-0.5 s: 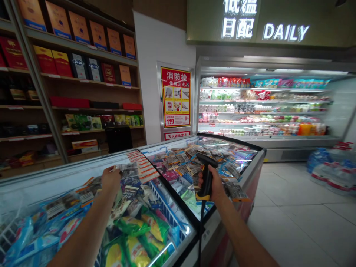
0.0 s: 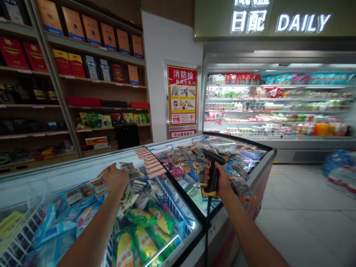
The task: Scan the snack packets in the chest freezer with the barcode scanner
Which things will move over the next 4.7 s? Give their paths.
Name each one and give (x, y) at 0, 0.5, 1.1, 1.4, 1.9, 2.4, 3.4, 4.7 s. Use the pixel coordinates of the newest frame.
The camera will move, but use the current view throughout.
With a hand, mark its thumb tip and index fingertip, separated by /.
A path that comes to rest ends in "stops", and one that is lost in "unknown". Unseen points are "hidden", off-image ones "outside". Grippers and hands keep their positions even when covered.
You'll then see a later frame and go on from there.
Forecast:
black and yellow barcode scanner: (213, 171) (211, 173) (204, 174) (193, 177) (193, 178) (193, 179) (201, 177) (216, 181)
orange-edged snack packet: (128, 170) (134, 175) (134, 175) (134, 175) (134, 175) (134, 175) hidden hidden
small orange-edged snack packet: hidden hidden (180, 162) (171, 161) (166, 162) (167, 164) hidden (140, 180)
left hand: (124, 169)/(117, 163) (183, 166)/(180, 160) (180, 170)/(178, 158) (165, 165)/(165, 155) (160, 160)/(160, 154) (164, 164)/(161, 152) unknown
right hand: (214, 162)/(209, 165) (212, 164)/(208, 166) (205, 164)/(200, 167) (194, 165)/(190, 171) (193, 166)/(188, 172) (192, 166)/(187, 173) (200, 166)/(195, 170) (214, 169)/(209, 173)

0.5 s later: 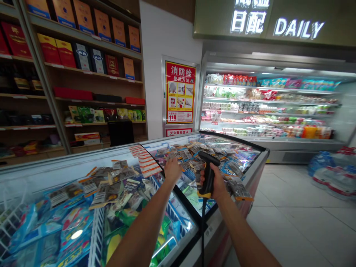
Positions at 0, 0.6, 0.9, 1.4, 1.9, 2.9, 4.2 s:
black and yellow barcode scanner: (208, 173) (201, 174) (190, 177) (190, 178) (190, 179) (199, 177) (213, 181)
small orange-edged snack packet: hidden (176, 160) (167, 159) (162, 161) (163, 162) hidden (134, 178)
left hand: (179, 165)/(176, 159) (176, 169)/(174, 156) (161, 163)/(160, 153) (155, 158)/(156, 152) (159, 163)/(156, 150) unknown
right hand: (210, 163)/(205, 166) (202, 163)/(197, 166) (191, 164)/(187, 170) (190, 165)/(185, 171) (190, 165)/(184, 173) (198, 165)/(192, 169) (211, 169)/(207, 172)

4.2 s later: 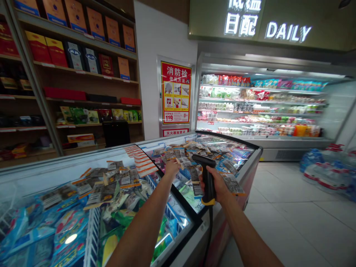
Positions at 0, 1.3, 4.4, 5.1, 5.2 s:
black and yellow barcode scanner: (207, 178) (194, 176) (191, 181) (195, 179) (195, 180)
clear snack packet with label: (181, 162) (142, 162) (116, 179) hidden hidden
small orange-edged snack packet: hidden hidden (144, 160) (114, 165) (114, 165)
left hand: (181, 165)/(181, 161) (141, 161)/(140, 157) (140, 164)/(137, 155) (136, 171)/(138, 165) (141, 172)/(142, 169)
right hand: (206, 166)/(201, 170) (193, 163)/(189, 170) (189, 167)/(183, 173) (193, 166)/(187, 170) (193, 166)/(187, 170)

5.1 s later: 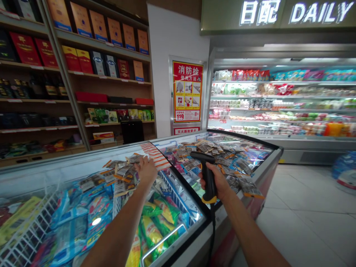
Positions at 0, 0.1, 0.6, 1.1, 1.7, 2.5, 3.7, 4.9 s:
black and yellow barcode scanner: (207, 176) (208, 176) (214, 174) (216, 176) (207, 179) (212, 175) (230, 176) (212, 179)
blue-edged snack packet: hidden hidden hidden (187, 161) (173, 150) (148, 157) (144, 165) (144, 165)
blue-edged snack packet: hidden hidden hidden hidden hidden hidden (208, 181) (180, 160)
left hand: (151, 165)/(153, 161) (156, 167)/(156, 164) (171, 163)/(170, 159) (185, 164)/(185, 161) (172, 155)/(172, 152) (149, 161)/(148, 155) (212, 190)/(206, 172) (179, 160)/(169, 148)
right hand: (205, 163)/(200, 166) (206, 163)/(200, 166) (213, 161)/(208, 166) (214, 164)/(210, 169) (205, 165)/(201, 171) (211, 162)/(207, 167) (229, 165)/(224, 169) (211, 164)/(204, 169)

